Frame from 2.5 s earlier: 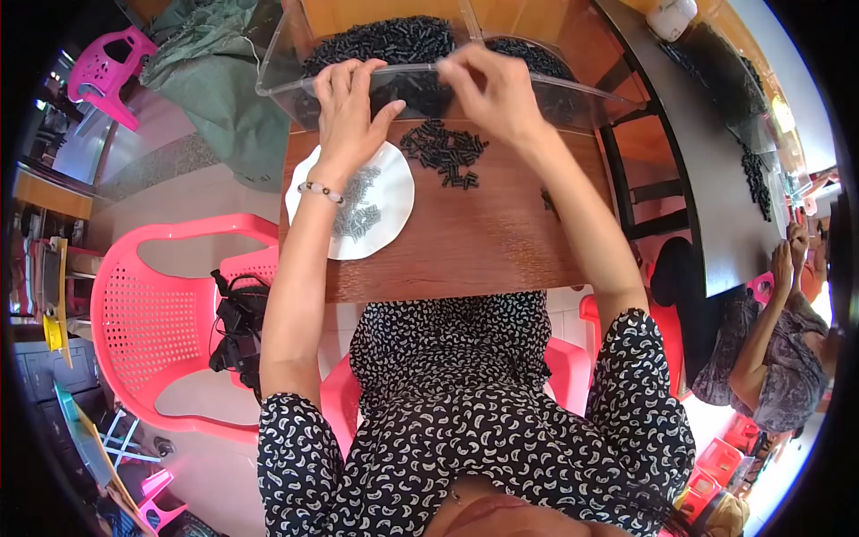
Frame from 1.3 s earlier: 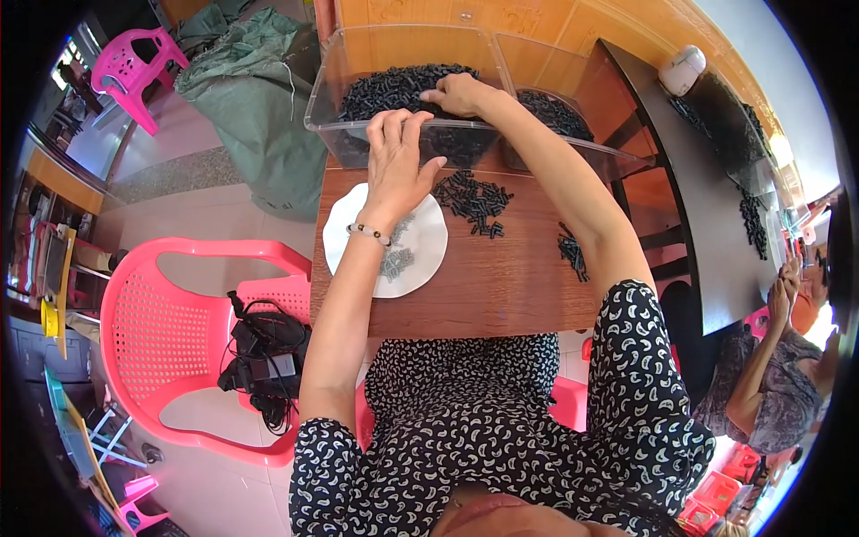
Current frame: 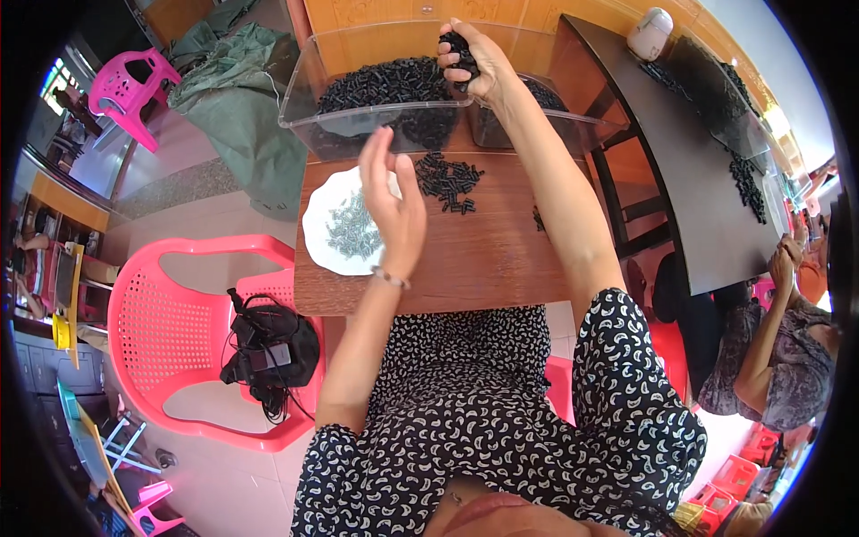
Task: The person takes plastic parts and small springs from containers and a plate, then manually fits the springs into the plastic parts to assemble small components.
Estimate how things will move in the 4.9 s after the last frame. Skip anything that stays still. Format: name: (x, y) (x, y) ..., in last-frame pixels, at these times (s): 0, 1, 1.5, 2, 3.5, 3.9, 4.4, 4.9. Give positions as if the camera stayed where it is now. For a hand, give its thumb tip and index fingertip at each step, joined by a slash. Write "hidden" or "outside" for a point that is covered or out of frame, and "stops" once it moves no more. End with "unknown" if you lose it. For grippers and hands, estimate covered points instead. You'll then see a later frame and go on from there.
handful of black plastic parts: (458, 58) (466, 225) (458, 233) (467, 227) (475, 225) stops
left hand: (407, 156)/(388, 131) (439, 214)/(449, 199) (432, 220)/(440, 201) (408, 231)/(429, 204) (411, 237)/(425, 224) (412, 244)/(425, 224) (417, 244)/(435, 230) (436, 246)/(454, 235)
right hand: (452, 20)/(444, 32) (451, 210)/(452, 209) (452, 211)/(453, 214) (505, 185)/(475, 181) (503, 179)/(491, 173) (508, 168)/(490, 169) (403, 61)/(409, 58) (368, 93)/(378, 64)

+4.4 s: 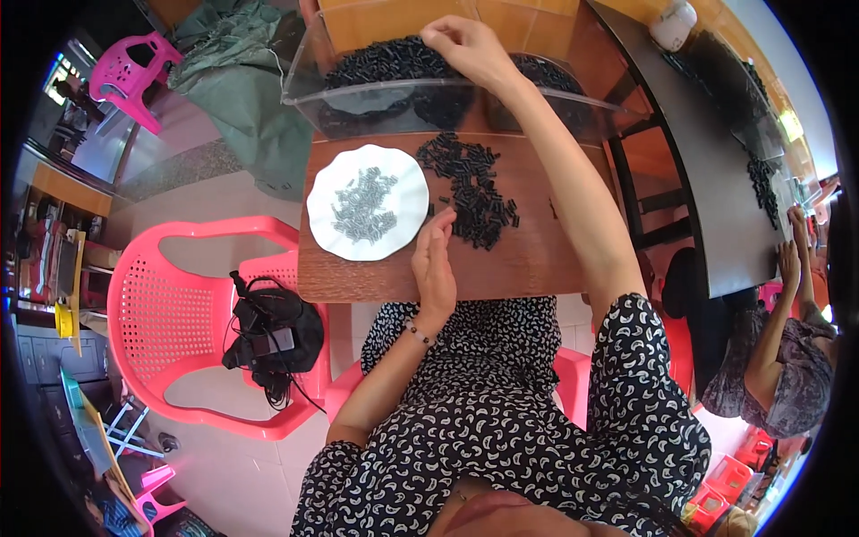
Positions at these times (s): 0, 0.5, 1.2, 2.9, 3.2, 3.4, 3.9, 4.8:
handful of black plastic parts: hidden hidden (422, 50) (454, 211) (456, 211) (463, 208) (472, 204) (472, 204)
left hand: (433, 229)/(451, 215) (453, 231)/(471, 220) (451, 232)/(467, 219) (428, 234)/(427, 204) (429, 235)/(427, 204) (429, 235)/(428, 205) (467, 241)/(469, 229) (457, 254)/(457, 244)
right hand: (425, 36)/(430, 34) (384, 69)/(395, 40) (398, 40)/(414, 41) (441, 215)/(441, 199) (442, 217)/(437, 192) (448, 199)/(439, 180) (499, 144)/(476, 148) (516, 201)/(512, 191)

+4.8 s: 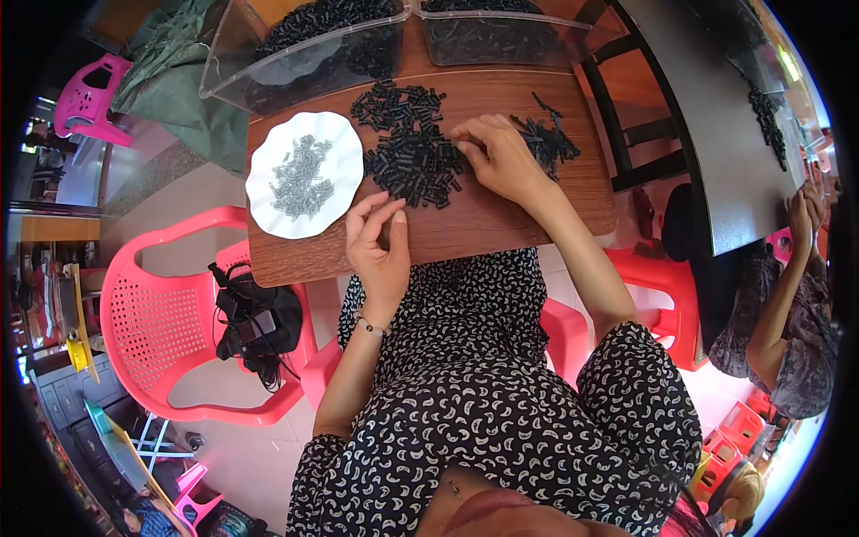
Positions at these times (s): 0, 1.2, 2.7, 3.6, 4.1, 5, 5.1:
small black plastic tube: hidden (424, 229) (352, 252) (385, 248) (393, 255) (390, 247) (392, 245)
small metal spring: hidden hidden (307, 174) (385, 254) hidden hidden hidden
left hand: (401, 215)/(401, 204) (402, 234)/(426, 221) (336, 253)/(350, 243) (368, 253)/(385, 242) (379, 254)/(393, 252) (375, 249)/(395, 236) (376, 248)/(396, 235)
right hand: (465, 144)/(458, 134) (434, 232)/(429, 221) (317, 166)/(309, 163) (398, 259)/(394, 245) (431, 158)/(434, 154) (443, 153)/(438, 140) (445, 162)/(439, 151)

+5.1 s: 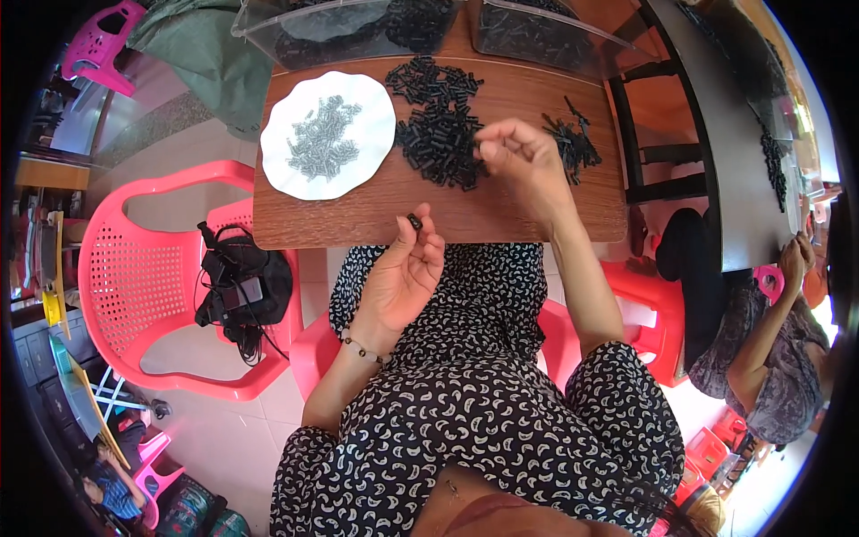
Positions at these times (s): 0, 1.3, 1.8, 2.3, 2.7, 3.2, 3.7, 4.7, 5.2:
small black plastic tube: (415, 220) (440, 226) (440, 228) (442, 238) (438, 238) (438, 247) stops
small black plastic insert: (476, 145) (458, 235) (456, 239) (456, 248) (454, 248) (453, 258) (448, 259) stops
left hand: (398, 221)/(420, 211) (426, 228)/(444, 218) (428, 231)/(443, 222) (435, 244)/(447, 235) (431, 242)/(441, 233) (434, 256)/(445, 244) (422, 250)/(437, 246) (425, 250)/(440, 240) (422, 247)/(441, 238)
right hand: (484, 145)/(478, 133) (467, 244)/(468, 239) (465, 246)/(465, 242) (460, 254)/(466, 253) (458, 257)/(465, 253) (455, 267)/(465, 263) (454, 267)/(460, 264) (452, 264)/(456, 260) (451, 264)/(454, 250)

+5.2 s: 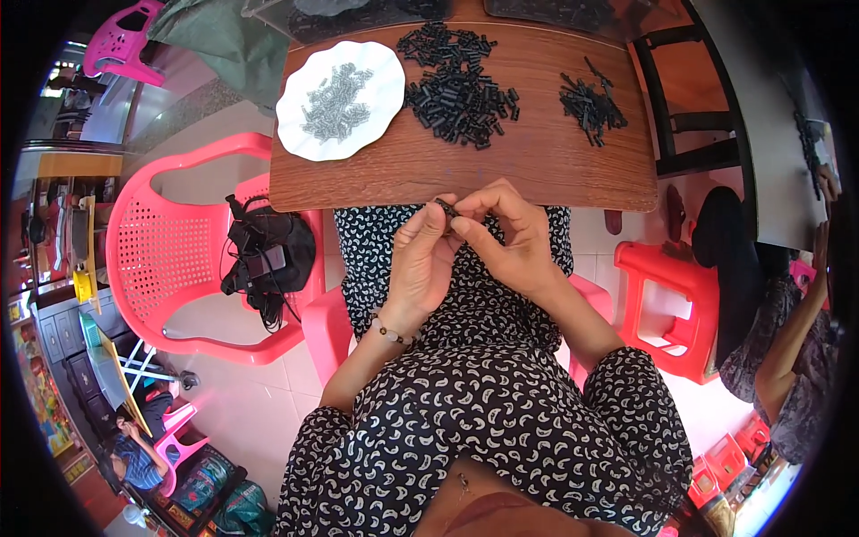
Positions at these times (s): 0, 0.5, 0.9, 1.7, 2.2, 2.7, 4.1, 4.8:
small black plastic tube: (443, 204) (449, 210) (449, 206) (481, 145) stops
small black plastic insert: (454, 215) (462, 211) (461, 206) (482, 177) (494, 160) (495, 159) hidden hidden
left hand: (430, 205)/(452, 197) (429, 198)/(449, 211) (430, 198)/(449, 217) (435, 203)/(455, 209) (451, 182)/(466, 173) (462, 171)/(456, 159) (466, 156)/(465, 146) (466, 167)/(465, 160)
right hand: (460, 224)/(463, 209) (468, 207)/(460, 202) (468, 203)/(463, 201) (464, 216)/(464, 207) (498, 164)/(494, 158) (501, 162)/(493, 151) (500, 172)/(501, 170) (502, 171)/(502, 169)

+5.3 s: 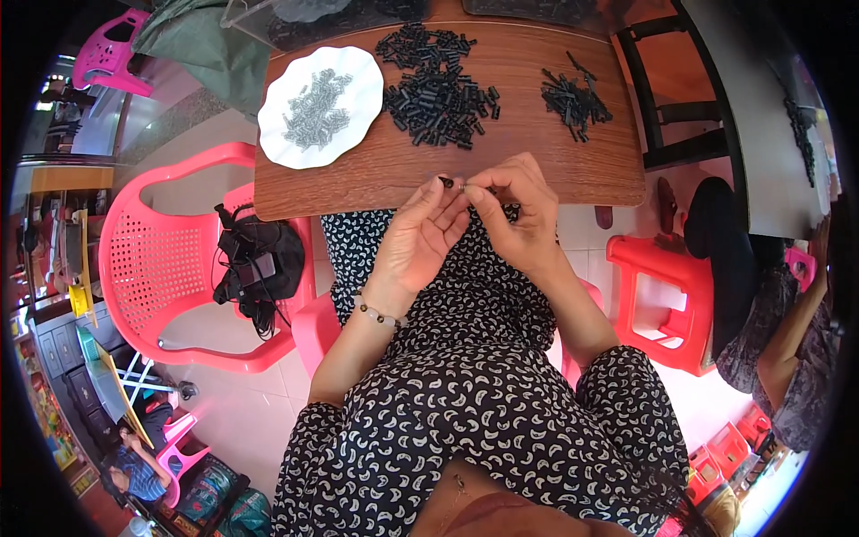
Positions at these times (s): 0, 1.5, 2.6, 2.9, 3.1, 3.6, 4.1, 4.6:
small black plastic insert: hidden (457, 196) (448, 206) (449, 207) (450, 208) (452, 214) (463, 227) (474, 222)
small black plastic tube: (446, 181) (425, 194) (435, 194) (436, 195) (438, 197) (441, 205) (450, 220) (454, 227)
left hand: (431, 183)/(444, 179) (409, 197)/(430, 187) (417, 199)/(437, 188) (425, 200)/(444, 185) (429, 202)/(447, 190) (433, 210)/(454, 202) (437, 222)/(460, 218) (449, 234)/(456, 230)
right hand: (475, 189)/(477, 182) (465, 203)/(460, 189) (453, 223)/(457, 210) (454, 221)/(458, 209) (456, 220)/(459, 210) (453, 225)/(460, 215) (454, 244)/(438, 201) (455, 247)/(441, 218)

